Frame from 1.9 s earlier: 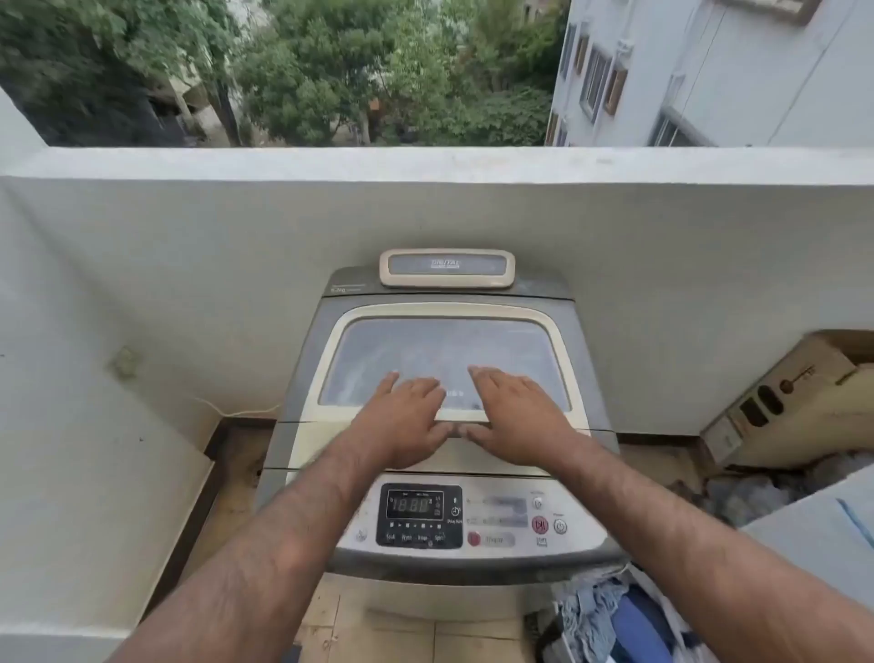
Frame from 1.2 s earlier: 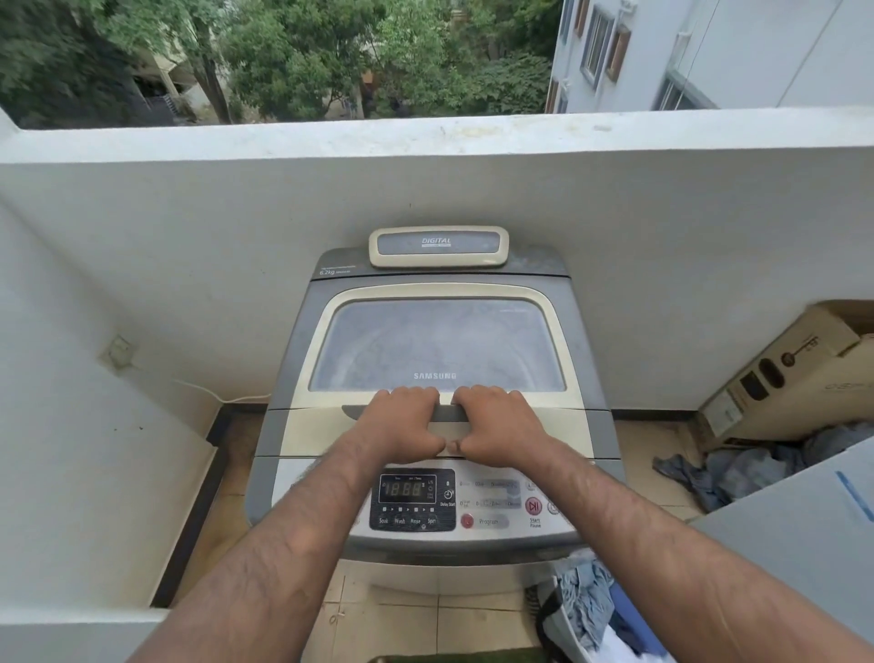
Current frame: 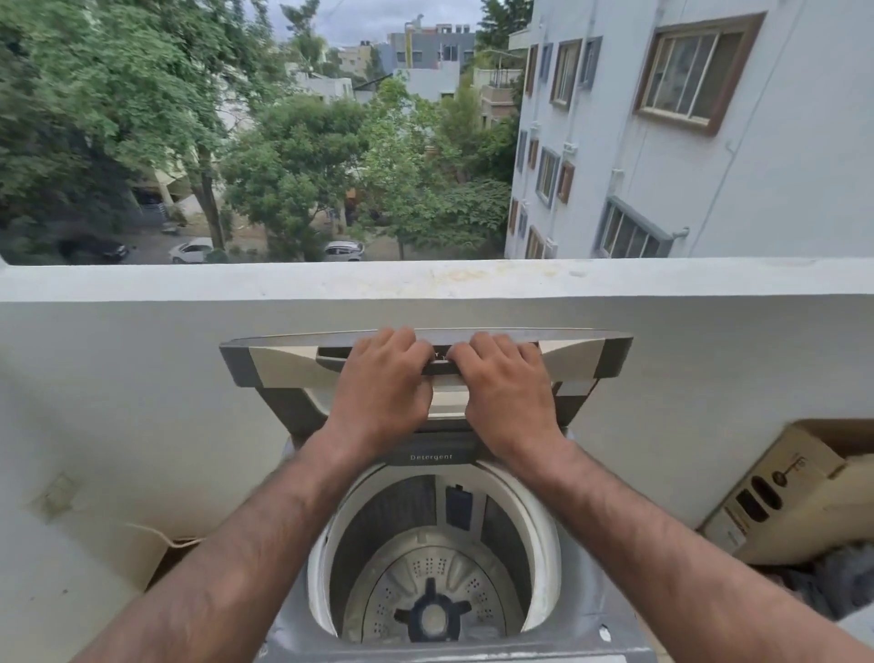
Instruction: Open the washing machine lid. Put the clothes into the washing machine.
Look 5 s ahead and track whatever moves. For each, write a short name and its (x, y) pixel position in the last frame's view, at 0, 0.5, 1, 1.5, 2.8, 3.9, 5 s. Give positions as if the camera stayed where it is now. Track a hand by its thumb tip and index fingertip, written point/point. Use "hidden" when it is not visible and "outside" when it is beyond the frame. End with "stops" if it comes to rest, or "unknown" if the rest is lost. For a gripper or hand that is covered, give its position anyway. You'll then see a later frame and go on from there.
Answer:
washing machine lid with window: (430, 376) (429, 361) (428, 368) (420, 348) stops
left hand: (420, 380)/(418, 370) (405, 366)/(416, 308) (411, 372)/(415, 306) (543, 441)/(547, 370) outside outside outside
right hand: (489, 385)/(463, 366) (473, 369)/(449, 301) (463, 372)/(454, 297) (546, 441)/(563, 372) outside outside outside

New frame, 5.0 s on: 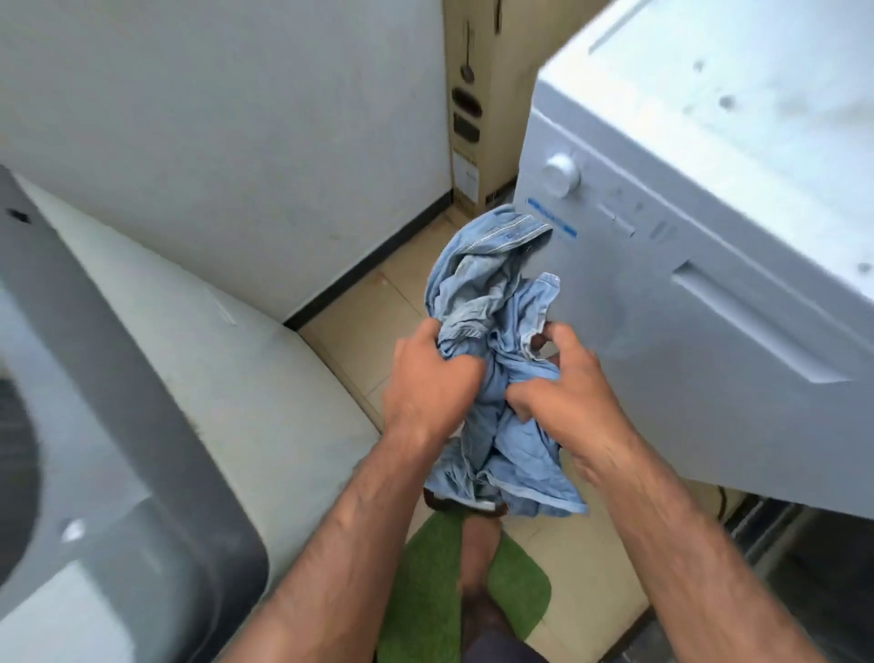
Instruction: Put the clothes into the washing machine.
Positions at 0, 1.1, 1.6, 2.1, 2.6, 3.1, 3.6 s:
light blue denim garment: (494, 362) outside (68, 535) stops
left hand: (473, 369)/(471, 341) outside outside outside (383, 319)/(397, 302) (452, 421)/(452, 423) (463, 403)/(453, 393)
right hand: (518, 402)/(521, 342) outside outside outside (432, 339)/(417, 289) (499, 448)/(497, 426) (481, 421)/(499, 381)

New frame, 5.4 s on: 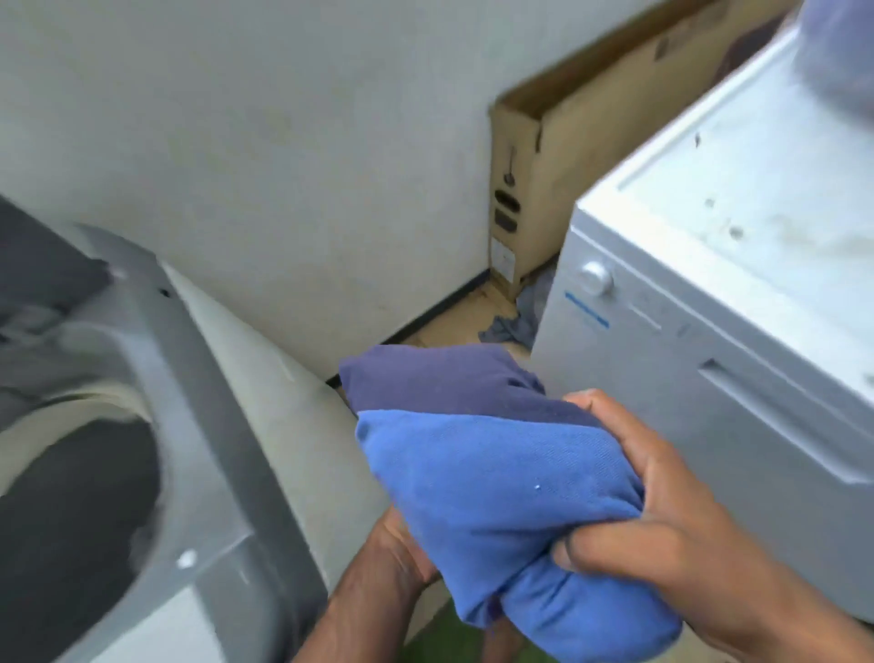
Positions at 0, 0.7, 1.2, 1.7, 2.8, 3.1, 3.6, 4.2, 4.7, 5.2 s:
blue and navy garment: hidden outside outside (32, 530) (119, 599) stops

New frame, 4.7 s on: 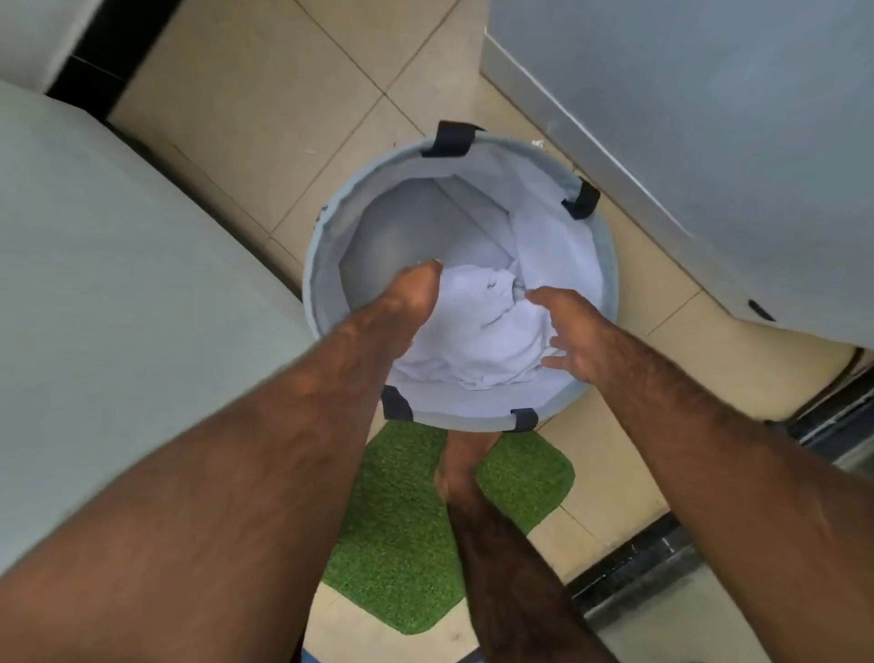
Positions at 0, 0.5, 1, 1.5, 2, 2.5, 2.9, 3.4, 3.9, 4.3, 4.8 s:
left hand: (438, 263)/(431, 285) (445, 285)/(422, 308) (445, 233)/(437, 277) unknown
right hand: (524, 293)/(528, 299) (488, 294)/(490, 300) (515, 275)/(500, 291) unknown

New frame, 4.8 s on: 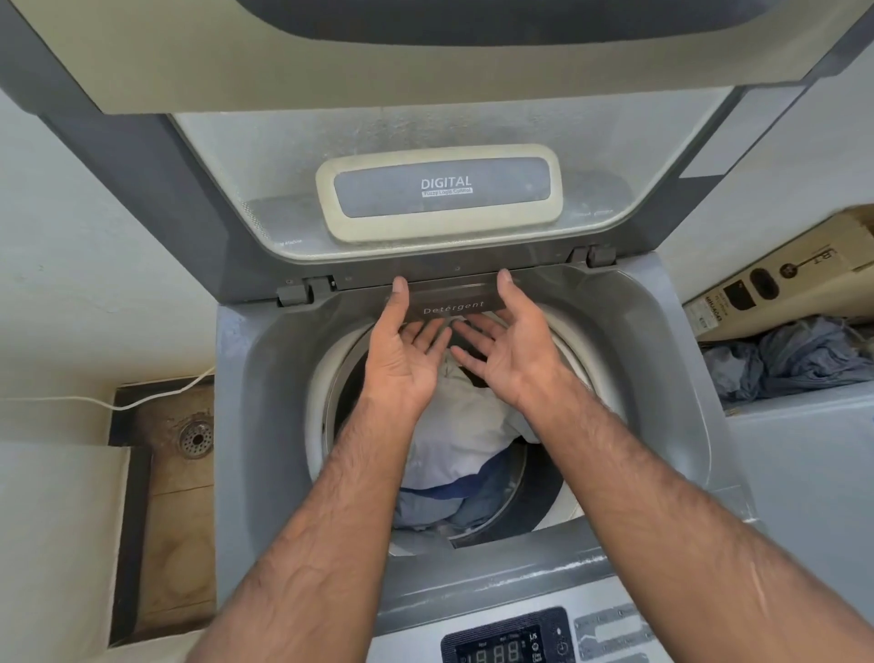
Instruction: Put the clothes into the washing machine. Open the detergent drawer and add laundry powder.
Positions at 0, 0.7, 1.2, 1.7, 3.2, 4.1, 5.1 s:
grey detergent drawer: (452, 299) (451, 300) (454, 316) (454, 320) (428, 308) stops
left hand: (409, 283)/(421, 295) (407, 280)/(428, 295) (411, 301)/(435, 322) (421, 323)/(438, 342) (750, 417)/(765, 431) outside outside
right hand: (497, 274)/(472, 294) (498, 268)/(468, 291) (496, 292)/(470, 315) (498, 317)/(473, 336) (747, 411)/(735, 389) outside outside

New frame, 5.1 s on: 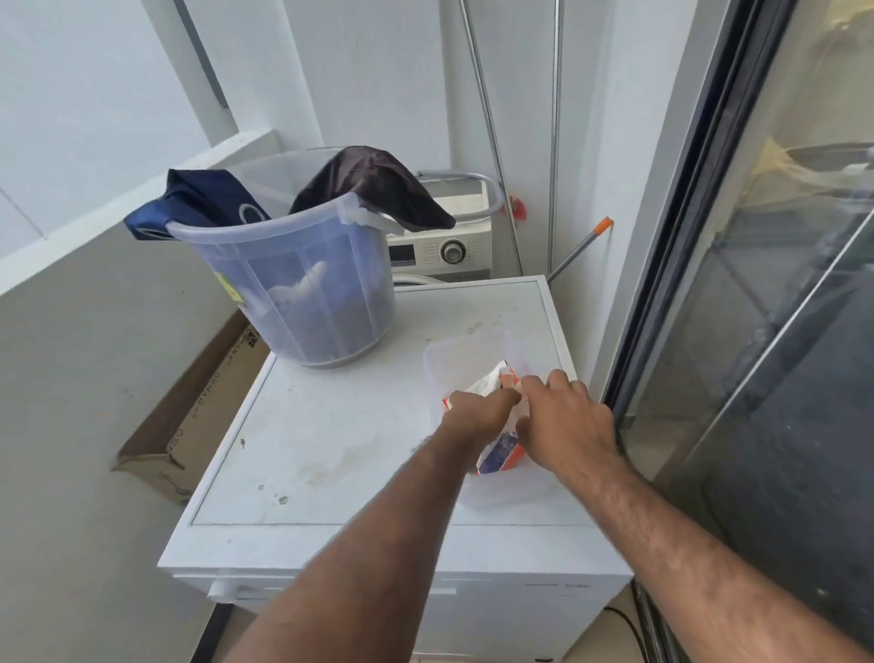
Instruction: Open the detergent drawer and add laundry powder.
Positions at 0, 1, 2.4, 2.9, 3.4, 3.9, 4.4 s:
white and orange detergent packet: (494, 424) (490, 389) hidden hidden hidden hidden hidden
left hand: (520, 391)/(476, 404) (467, 342)/(488, 362) unknown
right hand: (529, 413)/(529, 384) (509, 356)/(511, 354) unknown

